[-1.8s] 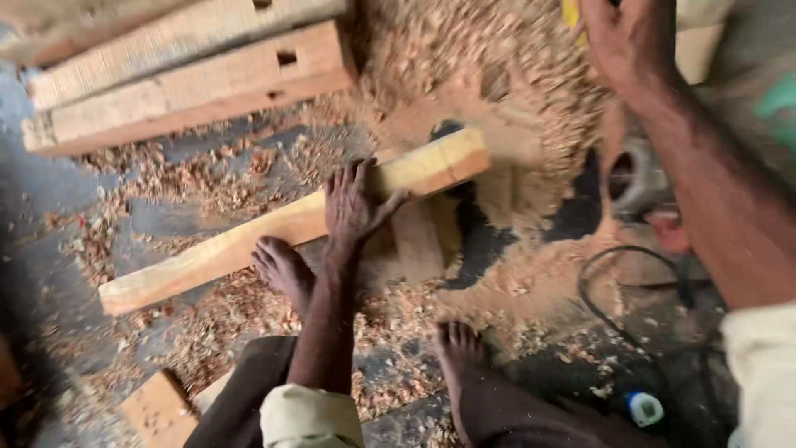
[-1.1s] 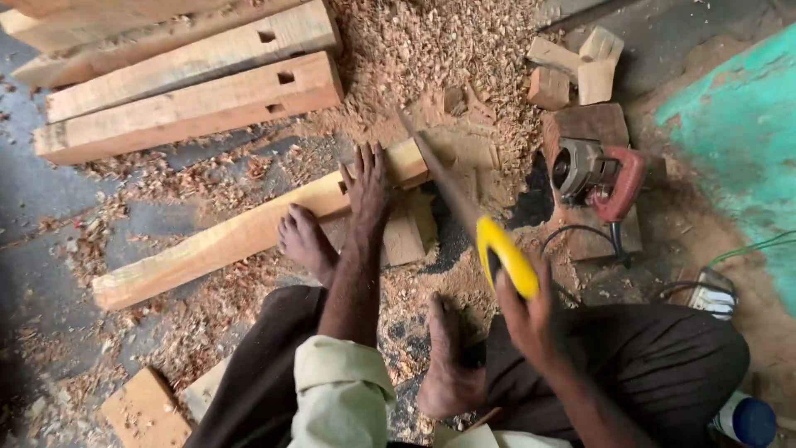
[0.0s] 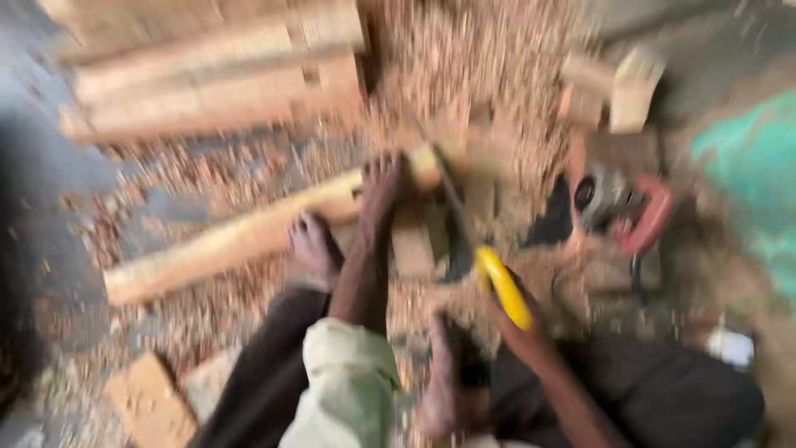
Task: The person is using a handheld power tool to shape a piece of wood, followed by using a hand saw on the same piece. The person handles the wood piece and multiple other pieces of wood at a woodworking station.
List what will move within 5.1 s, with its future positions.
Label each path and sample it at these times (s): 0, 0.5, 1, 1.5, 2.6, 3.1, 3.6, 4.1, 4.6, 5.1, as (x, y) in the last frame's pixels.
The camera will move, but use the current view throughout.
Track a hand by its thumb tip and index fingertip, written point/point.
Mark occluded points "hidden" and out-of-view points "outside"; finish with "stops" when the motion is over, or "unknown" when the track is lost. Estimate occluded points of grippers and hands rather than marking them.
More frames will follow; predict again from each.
long wooden beam with square mortise: (286, 221) (288, 213) (285, 205) (285, 200) (296, 184) (289, 170) (291, 169) (316, 171) (279, 189) (304, 199)
hand saw with yellow handle: (474, 244) (478, 242) (482, 257) (485, 255) (504, 286) (486, 276) (476, 214) (474, 181) (435, 137) (578, 59)
left hand: (416, 194)/(399, 159) (411, 185)/(398, 148) (407, 185)/(392, 147) (416, 180)/(396, 135) (418, 186)/(415, 132) (415, 177)/(410, 122) (418, 171)/(416, 128) (427, 179)/(419, 125) (407, 183)/(394, 135) (422, 193)/(410, 138)
right hand: (489, 298)/(498, 269) (491, 300)/(497, 272) (501, 329)/(510, 301) (496, 309)/(502, 284) (501, 330)/(506, 308) (476, 303)/(481, 285) (479, 277)/(488, 258) (472, 240)/(477, 229) (444, 207)/(449, 204) (564, 117)/(584, 79)

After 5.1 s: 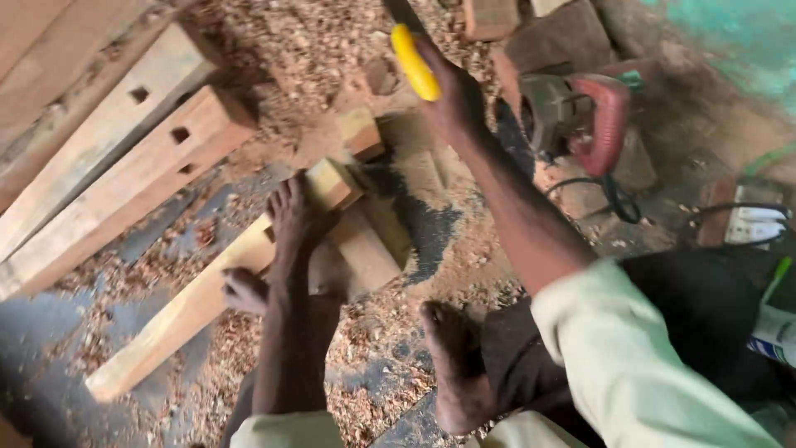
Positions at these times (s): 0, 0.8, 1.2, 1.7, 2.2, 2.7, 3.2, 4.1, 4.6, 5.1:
long wooden beam with square mortise: (226, 276) (213, 308) (195, 335) (192, 324) (220, 257) (201, 287) (211, 279) stops
hand saw with yellow handle: (403, 27) (382, 64) stops
red electric circular saw: (576, 119) (576, 119) (576, 119) (576, 119) (576, 119) (576, 119) (533, 141) (411, 197) (399, 190) (393, 177)
rectangular wooden support block: (366, 241) (366, 241) (366, 241) (366, 241) (260, 313) (204, 338) stops
small pale wooden offcut: (359, 132) (440, 35) (479, 10) stops
left hand: (343, 216)/(306, 171) (337, 230)/(302, 196) (363, 272)/(308, 233) (277, 293)/(217, 254) (269, 268)/(219, 214) (295, 265)/(264, 215) (337, 236)/(290, 190) (325, 223)/(293, 194) stops
right hand: (430, 86)/(423, 42) (454, 62)/outside (554, 137)/(556, 103) (379, 274)/(385, 241) (279, 325)/(273, 282) (536, 177)/(548, 137) (538, 123)/(544, 103) (407, 211)/(399, 186) (392, 239)/(390, 196) (380, 228)/(386, 188)

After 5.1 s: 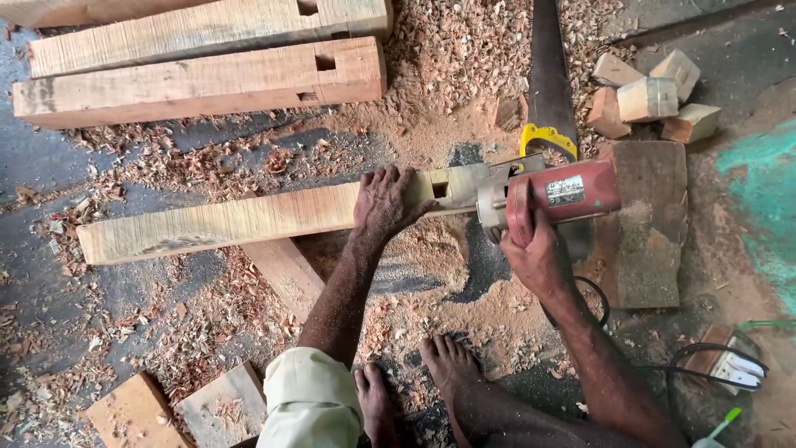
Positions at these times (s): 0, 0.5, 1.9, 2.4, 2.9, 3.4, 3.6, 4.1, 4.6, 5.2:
long wooden beam with square mortise: (286, 213) (287, 210) (294, 222) (293, 220) (295, 217) (295, 219) (305, 218) (283, 203) (280, 209) (277, 214)
red electric circular saw: (544, 199) (532, 164) (557, 222) (553, 216) (542, 197) (527, 143) (557, 129) (597, 222) (548, 232) (535, 226)
left hand: (433, 205)/(407, 170) (432, 204)/(406, 170) (431, 227)/(403, 172) (437, 224)/(405, 172) (439, 224)/(411, 175) (438, 220)/(410, 173) (437, 219)/(416, 173) (421, 220)/(407, 160) (423, 227)/(407, 167) (427, 229)/(407, 170)
right hand: (506, 236)/(526, 205) (493, 200)/(507, 162) (551, 233)/(548, 222) (522, 253)/(541, 221) (499, 236)/(516, 215) (483, 182)/(506, 140) (521, 157)/(546, 116) (588, 231)/(591, 213) (541, 244)/(539, 236) (499, 262)/(524, 229)

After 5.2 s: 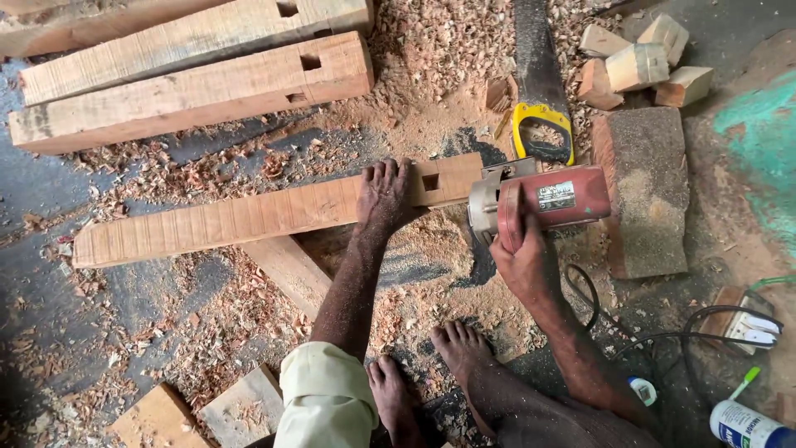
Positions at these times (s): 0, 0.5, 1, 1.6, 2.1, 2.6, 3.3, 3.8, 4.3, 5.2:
long wooden beam with square mortise: (279, 213) (279, 209) (283, 213) (287, 213) (283, 216) (284, 219) (284, 217) (291, 212) (299, 207) (318, 245)
red electric circular saw: (535, 202) (530, 174) (512, 126) (595, 190) (550, 213) (543, 208) (527, 171) (563, 140) (662, 208) (653, 194)
left hand: (428, 216)/(403, 158) (428, 213)/(406, 155) (422, 214)/(399, 159) (424, 220)/(403, 161) (422, 223)/(398, 169) (425, 225)/(399, 172) (427, 221)/(405, 169) (421, 212)/(404, 166) (441, 211)/(433, 144) (475, 238)/(481, 191)
right hand: (501, 241)/(524, 205) (483, 212)/(502, 189) (469, 158)/(489, 119) (583, 204)/(585, 187) (546, 225)/(542, 217) (520, 238)/(530, 219) (479, 213)/(500, 182) (539, 163)/(551, 137) (680, 201)/(676, 178) (665, 198)/(663, 189)

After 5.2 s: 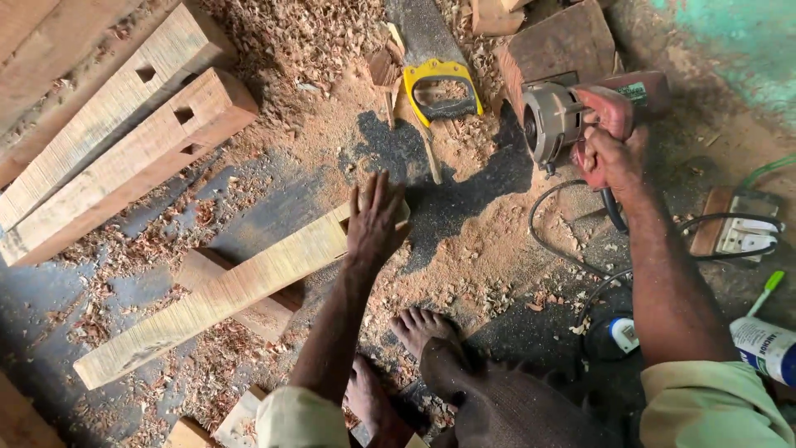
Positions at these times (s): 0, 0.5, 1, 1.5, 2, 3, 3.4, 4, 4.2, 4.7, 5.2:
long wooden beam with square mortise: (243, 286) (218, 269) outside (206, 297) (202, 242) (185, 288) (199, 317) (205, 301) (213, 295) (210, 295) (205, 296)
red electric circular saw: (590, 122) (599, 123) (572, 91) (561, 120) (561, 120) (556, 125) (578, 119) (540, 138) (462, 187) (414, 187) (404, 170)
rectangular wooden support block: (246, 302) (246, 302) (246, 302) (246, 302) (252, 226) (281, 270) stops
left hand: (412, 228)/(401, 180) (339, 192)/(310, 150) outside outside/(12, 412) (264, 273)/(223, 263) (228, 274)/(186, 260) (235, 322)/(186, 275) (314, 261)/(258, 222) (317, 245)/(268, 214) (305, 235)/(263, 214) (305, 234)/(263, 215)
right hand: (590, 129)/(587, 118) (596, 124)/(593, 117) (579, 93)/(575, 82) (411, 212)/(431, 151) (345, 227)/(319, 173) (526, 149)/(557, 110) (555, 140)/(560, 114) (532, 144)/(531, 138) (418, 238)/(403, 205) (359, 258)/(347, 223) (357, 239)/(359, 228)

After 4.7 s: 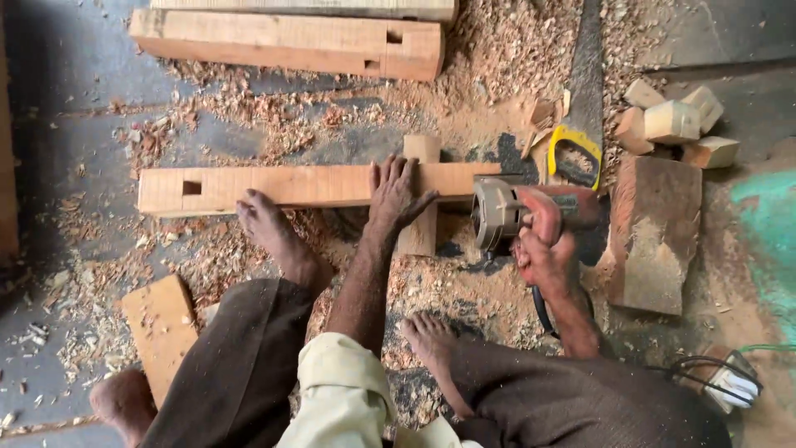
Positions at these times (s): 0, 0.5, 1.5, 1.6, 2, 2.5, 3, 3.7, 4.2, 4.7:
long wooden beam with square mortise: (320, 187) (310, 185) (310, 183) (315, 184) (310, 188) (316, 194) (309, 194) (304, 190) (325, 193) (316, 205)
red electric circular saw: (535, 217) (528, 201) (536, 162) (536, 144) (549, 158) (535, 220) (525, 208) (520, 166) (560, 179) (534, 242)
left hand: (438, 194)/(412, 157) (435, 193)/(408, 157) (441, 193)/(414, 155) (442, 195)/(417, 157) (407, 193)/(401, 154) (424, 210)/(407, 167) (422, 207)/(403, 162) (420, 206)/(407, 165) (414, 210)/(409, 168) (416, 235)/(405, 184)
right hand: (525, 234)/(527, 204) (515, 221)/(517, 215) (518, 170)/(521, 169) (518, 146)/(521, 146) (555, 154)/(555, 134) (544, 224)/(540, 199) (517, 227)/(519, 221) (503, 167)/(505, 154) (571, 176)/(569, 149) (539, 256)/(540, 230)

